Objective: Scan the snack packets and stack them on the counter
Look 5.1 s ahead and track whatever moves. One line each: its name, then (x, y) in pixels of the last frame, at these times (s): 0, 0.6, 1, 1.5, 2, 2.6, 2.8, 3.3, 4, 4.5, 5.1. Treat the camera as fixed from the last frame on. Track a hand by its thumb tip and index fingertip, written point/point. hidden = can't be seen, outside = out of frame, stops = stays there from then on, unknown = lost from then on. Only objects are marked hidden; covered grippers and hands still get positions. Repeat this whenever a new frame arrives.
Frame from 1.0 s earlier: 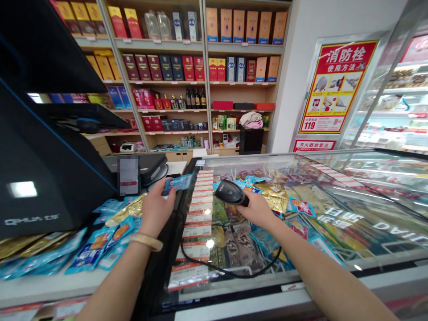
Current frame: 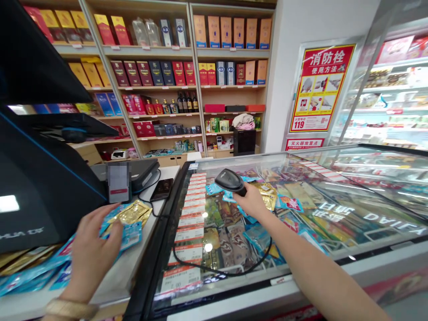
black handheld barcode scanner: (229, 181) (232, 177) (225, 184) (219, 196) (219, 197) (220, 197) (220, 196) (220, 196) (232, 176) (238, 171) (230, 178)
blue snack packet with navy label: (213, 189) (214, 186) (203, 187) (189, 195) (191, 196) (191, 197) (189, 194) (118, 212) (100, 220) stops
blue snack packet with red label: hidden hidden hidden hidden hidden hidden hidden hidden (230, 192) (230, 189) (213, 197)
left hand: (124, 221)/(126, 207) (217, 189)/(206, 185) (202, 190)/(200, 187) (193, 192)/(189, 192) (193, 193)/(190, 194) (192, 194)/(189, 194) (191, 193)/(191, 193) (112, 211)/(120, 206) (151, 197)/(150, 188) (227, 187)/(222, 180) (212, 200)/(210, 197)
right hand: (234, 195)/(232, 189) (235, 191)/(234, 187) (231, 198)/(229, 192) (226, 208)/(225, 201) (226, 210)/(225, 202) (226, 210)/(225, 202) (226, 210)/(225, 202) (227, 209)/(225, 202) (237, 190)/(235, 187) (240, 183)/(239, 184) (233, 192)/(232, 188)

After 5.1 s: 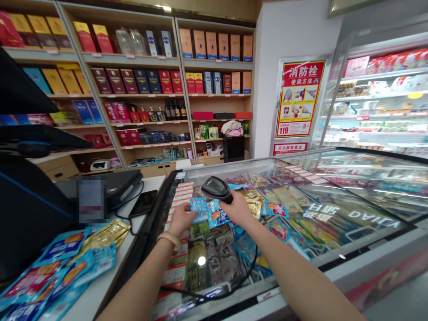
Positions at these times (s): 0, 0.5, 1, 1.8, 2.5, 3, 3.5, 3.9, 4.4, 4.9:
black handheld barcode scanner: (216, 188) (207, 201) (204, 205) (206, 205) (210, 197) (211, 195) (211, 197) stops
blue snack packet with red label: (199, 210) (172, 206) (171, 205) (142, 209) (108, 238) (106, 245) stops
blue snack packet with navy label: hidden hidden hidden (200, 214) (200, 214) (202, 211) (185, 200) (183, 197) (183, 196) (140, 211)
left hand: (198, 212)/(196, 209) (176, 209)/(167, 205) (174, 208)/(165, 207) (146, 214)/(137, 207) (115, 236)/(121, 223) (203, 211)/(193, 208) (185, 204)/(183, 204) (182, 200)/(179, 200) (182, 200)/(178, 199) (132, 220)/(136, 210)
right hand: (219, 202)/(218, 198) (213, 216)/(210, 209) (211, 221)/(208, 211) (215, 219)/(211, 214) (216, 211)/(213, 206) (216, 209)/(214, 203) (215, 212)/(213, 205) (215, 215)/(213, 208) stops

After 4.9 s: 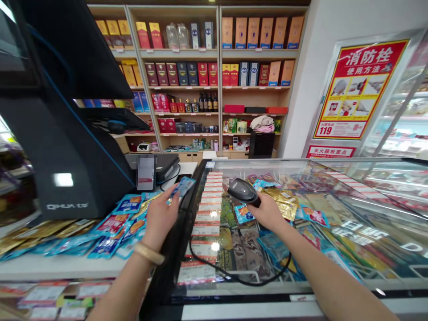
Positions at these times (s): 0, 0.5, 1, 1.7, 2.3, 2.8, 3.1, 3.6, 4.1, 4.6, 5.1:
black handheld barcode scanner: (243, 191) (243, 191) (246, 186) (245, 184) (241, 189) (238, 194) (236, 196) (235, 197) (235, 197) (239, 195) (240, 194)
blue snack packet with navy label: (183, 187) (133, 226) stops
light blue snack packet: (244, 213) (244, 213) (244, 213) (234, 204) (208, 192) (206, 189) (205, 189) (204, 188) (204, 188) (158, 187) (124, 213)
left hand: (178, 193)/(180, 186) (119, 243)/(139, 220) (173, 215)/(174, 202) (231, 211)/(235, 211) (203, 190)/(204, 186) (205, 192)/(199, 184) (203, 190)/(196, 186) (204, 190)/(196, 186) (203, 190)/(196, 186) (158, 189)/(146, 183) (128, 207)/(119, 208)
right hand: (248, 205)/(245, 200) (248, 205)/(244, 198) (250, 201)/(247, 194) (248, 199)/(246, 193) (246, 206)/(243, 199) (243, 209)/(239, 201) (242, 211)/(238, 203) (241, 212)/(238, 204) (242, 213)/(239, 205) (245, 210)/(240, 203) (245, 208)/(241, 201)

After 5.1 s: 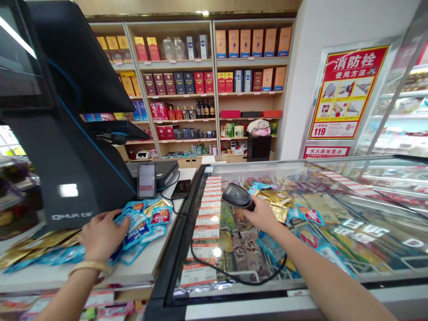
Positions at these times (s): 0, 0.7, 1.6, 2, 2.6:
black handheld barcode scanner: (237, 196) (251, 180) (247, 182) (245, 186) (238, 195)
gold foil snack packet: hidden hidden (218, 197) (209, 194) (204, 189)
left hand: (131, 213)/(122, 215) (238, 202)/(237, 199) (207, 196)/(207, 193) (203, 196)/(202, 194) (203, 195)/(201, 188)
right hand: (243, 210)/(239, 204) (252, 191)/(252, 193) (249, 195)/(247, 194) (247, 199)/(245, 195) (242, 209)/(239, 203)

